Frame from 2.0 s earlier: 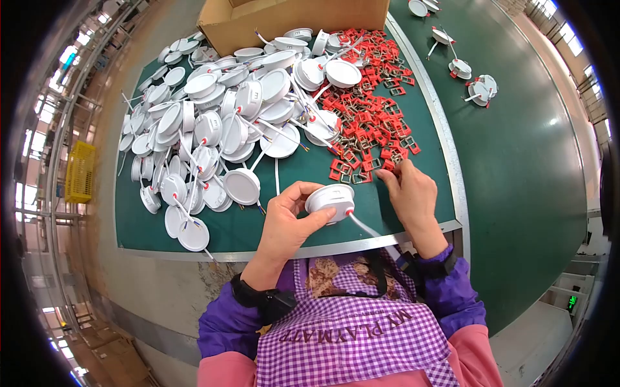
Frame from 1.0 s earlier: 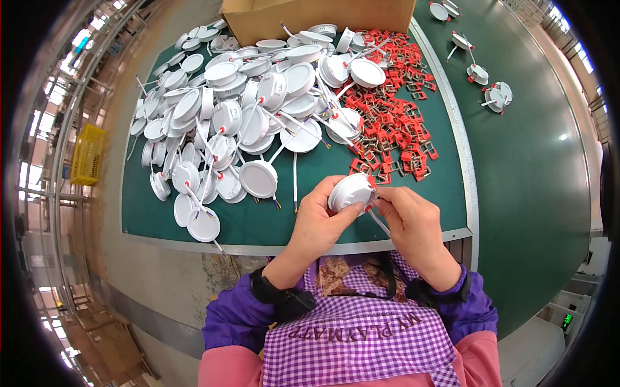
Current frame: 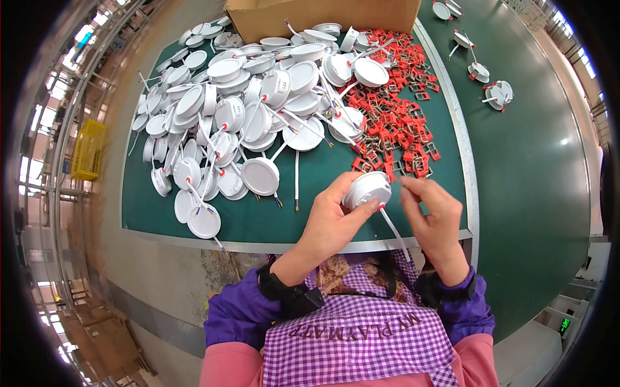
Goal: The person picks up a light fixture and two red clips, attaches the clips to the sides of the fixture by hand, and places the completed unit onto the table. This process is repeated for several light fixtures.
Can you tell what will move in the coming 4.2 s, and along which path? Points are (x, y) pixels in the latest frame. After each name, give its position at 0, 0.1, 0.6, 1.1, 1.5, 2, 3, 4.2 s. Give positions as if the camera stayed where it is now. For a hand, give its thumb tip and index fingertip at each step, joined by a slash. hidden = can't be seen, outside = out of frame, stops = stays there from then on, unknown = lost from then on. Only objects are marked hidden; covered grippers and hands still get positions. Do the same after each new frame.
white round light fixture: (367, 192) (368, 191) (367, 194) (365, 195) (406, 180) (512, 135) stops
white round light fixture: (260, 176) (260, 176) (260, 176) (260, 176) (260, 176) (266, 178) (332, 181) (332, 206)
red spring clip: (392, 178) (387, 181) (387, 183) (397, 183) (431, 164) hidden hidden hidden
red spring clip: hidden hidden hidden hidden hidden hidden (361, 178) (358, 201)
left hand: (377, 202)/(372, 180) (378, 202)/(374, 180) (379, 203)/(376, 185) (385, 209)/(382, 188) (383, 211)/(381, 170) (282, 183)/(259, 148) (335, 186)/(329, 170) (330, 217)/(325, 195)
right hand: (407, 190)/(408, 180) (396, 199)/(396, 188) (391, 205)/(390, 193) (397, 201)/(399, 169) (429, 179)/(426, 162) (427, 172)/(426, 165) (366, 186)/(373, 181) (348, 218)/(356, 199)

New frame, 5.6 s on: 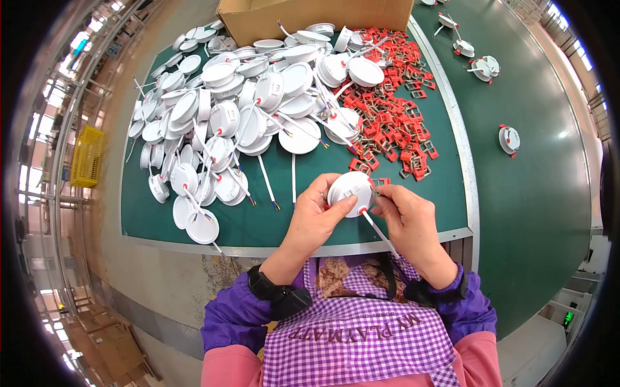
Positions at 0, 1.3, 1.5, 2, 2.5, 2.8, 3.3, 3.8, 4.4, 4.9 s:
white round light fixture: (350, 193) (489, 137) (479, 95) stops
white round light fixture: (299, 134) (299, 134) (302, 135) (311, 151) (329, 159) (327, 182) (355, 188) (361, 188) (339, 208) (330, 210)
red spring clip: hidden (478, 123) (474, 98) stops
red spring clip: (372, 186) (499, 148) hidden hidden hidden hidden hidden hidden hidden hidden
red spring clip: (382, 182) (382, 182) (382, 182) (377, 189) (396, 193) (433, 165) (385, 181) (384, 181) (361, 197) (353, 207)
left hand: (355, 198)/(351, 181) (301, 168)/(307, 149) (283, 160)/(291, 138) (307, 174)/(307, 151) (315, 175)/(323, 150) (330, 190)/(330, 176) (357, 199)/(350, 178) (363, 205)/(360, 181) (339, 226)/(335, 204) (328, 222)/(323, 202)
right hand: (381, 200)/(379, 192) (496, 147)/(490, 147) (478, 157)/(473, 154) (374, 195)/(384, 194) (403, 200)/(410, 197) (437, 167)/(435, 165) (392, 193)/(396, 184) (383, 199)/(388, 193) (358, 219)/(362, 193) (355, 222)/(354, 202)

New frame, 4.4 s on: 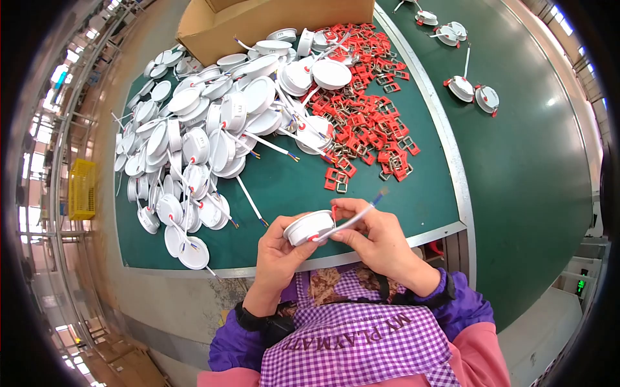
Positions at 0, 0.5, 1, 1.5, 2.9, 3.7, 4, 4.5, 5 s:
white round light fixture: (310, 228) (300, 230) (258, 232) (310, 226) (340, 229) (484, 121) stops
white round light fixture: (222, 150) (222, 150) (222, 150) (222, 150) (222, 150) (232, 160) (259, 183) (287, 198) (293, 184)
red spring clip: (334, 212) (330, 222) (302, 235) hidden hidden hidden hidden hidden hidden
red spring clip: hidden hidden (347, 163) (364, 183) (382, 195) hidden hidden hidden hidden
red spring clip: hidden hidden hidden hidden hidden (342, 183) (343, 183) (352, 173) (355, 183)
left hand: (316, 243)/(310, 222) (306, 239)/(300, 219) (267, 232)/(270, 206) (329, 228)/(325, 207) (366, 226)/(367, 206) (240, 170)/(230, 139) (262, 185)/(251, 171) (243, 212)/(246, 183) (273, 195)/(292, 172)
right hand: (336, 233)/(337, 206) (334, 236)/(331, 214) (351, 176)/(347, 164) (370, 183)/(376, 178) (384, 212)/(383, 187) (367, 184)/(366, 174) (345, 186)/(349, 181) (358, 182)/(363, 178) (362, 190)/(366, 187)

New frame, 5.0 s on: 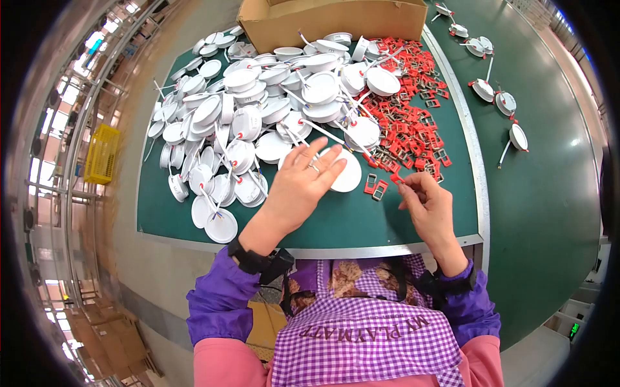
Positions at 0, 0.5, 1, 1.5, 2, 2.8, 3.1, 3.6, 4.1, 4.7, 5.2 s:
white round light fixture: (342, 171) (366, 177) (372, 182) (373, 191) (359, 208) (334, 194) (349, 205) (368, 204) (373, 208) (387, 218) (465, 186)
red spring clip: (397, 179) (402, 170) (394, 177) (395, 183) (382, 202) hidden hidden hidden hidden hidden hidden
red spring clip: (380, 191) (380, 191) (380, 191) (380, 191) (380, 191) (380, 189) (388, 196) (381, 194) (384, 200) (405, 211) (485, 179)
left hand: (320, 178)/(343, 160) (364, 192)/(360, 166) (374, 196)/(370, 181) (374, 207)/(372, 190) (360, 224)/(360, 203) (335, 207)/(331, 185) (354, 214)/(349, 197) (370, 213)/(366, 194) (375, 219)/(374, 201) (392, 236)/(393, 216) (368, 212)/(370, 179)
right hand: (401, 187)/(405, 186) (406, 180)/(409, 175) (396, 195)/(401, 186) (394, 198)/(399, 194) (379, 217)/(381, 197) (380, 205)/(383, 196) (393, 204)/(393, 196) (393, 207)/(392, 200) (396, 218)/(390, 208) (404, 227)/(408, 200) (482, 187)/(482, 176)

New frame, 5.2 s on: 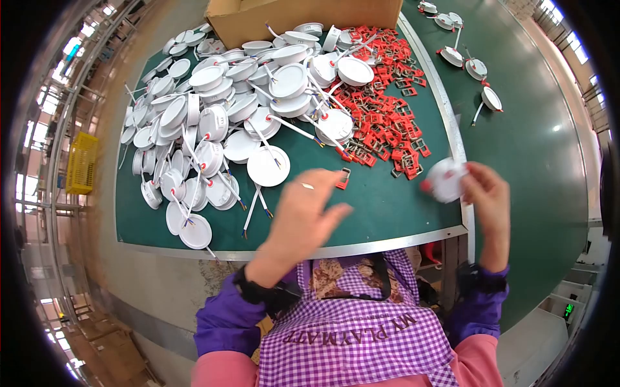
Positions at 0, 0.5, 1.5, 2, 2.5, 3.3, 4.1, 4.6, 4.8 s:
white round light fixture: (447, 180) (493, 122) stops
white round light fixture: (268, 165) (272, 158) (347, 181) (353, 183) (324, 202) (342, 202) (349, 216) stops
red spring clip: hidden hidden hidden hidden hidden (404, 167) (361, 200) stops
left hand: (343, 210)/(342, 175) (272, 179)/(280, 153) (346, 193)/(337, 175) (355, 198)/(350, 178) (332, 214)/(324, 190) (340, 215)/(341, 198) (360, 224)/(358, 211) stops
right hand: (465, 178)/(464, 166) (414, 172)/(413, 150) (378, 192)/(383, 184) (377, 191)/(380, 186) (348, 208)/(347, 186) (408, 176)/(407, 158) (370, 219)/(367, 208) (378, 220)/(372, 202) (381, 219)/(372, 203)

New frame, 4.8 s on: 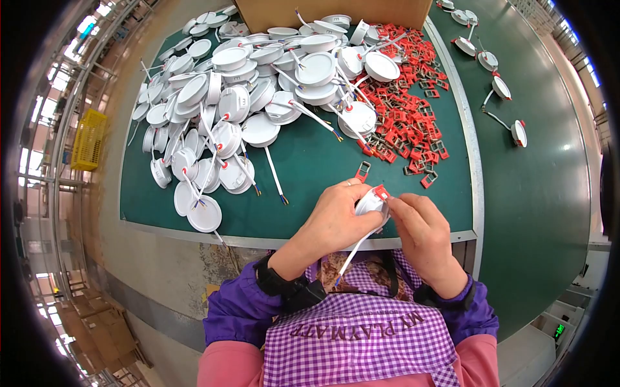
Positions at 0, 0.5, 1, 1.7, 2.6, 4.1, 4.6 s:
white round light fixture: (373, 206) (375, 205) (376, 206) (395, 219) (525, 157) stops
white round light fixture: (260, 130) (260, 130) (260, 130) (260, 130) (278, 137) (360, 190) (362, 201)
red spring clip: (382, 194) (385, 195) (385, 196) (405, 207) hidden hidden hidden
red spring clip: (362, 172) (362, 172) (362, 172) (362, 172) (362, 172) (378, 179) (381, 188)
left hand: (378, 216)/(378, 203) (383, 216)/(377, 206) (382, 216)/(377, 207) (404, 233)/(386, 222) (278, 154)/(277, 130) (364, 199)/(362, 184) (361, 209)/(363, 193)
right hand: (400, 215)/(394, 198) (405, 219)/(395, 200) (403, 222)/(392, 206) (407, 227)/(411, 209) (393, 180)/(383, 169) (387, 196)/(384, 185) (377, 199)/(383, 179)

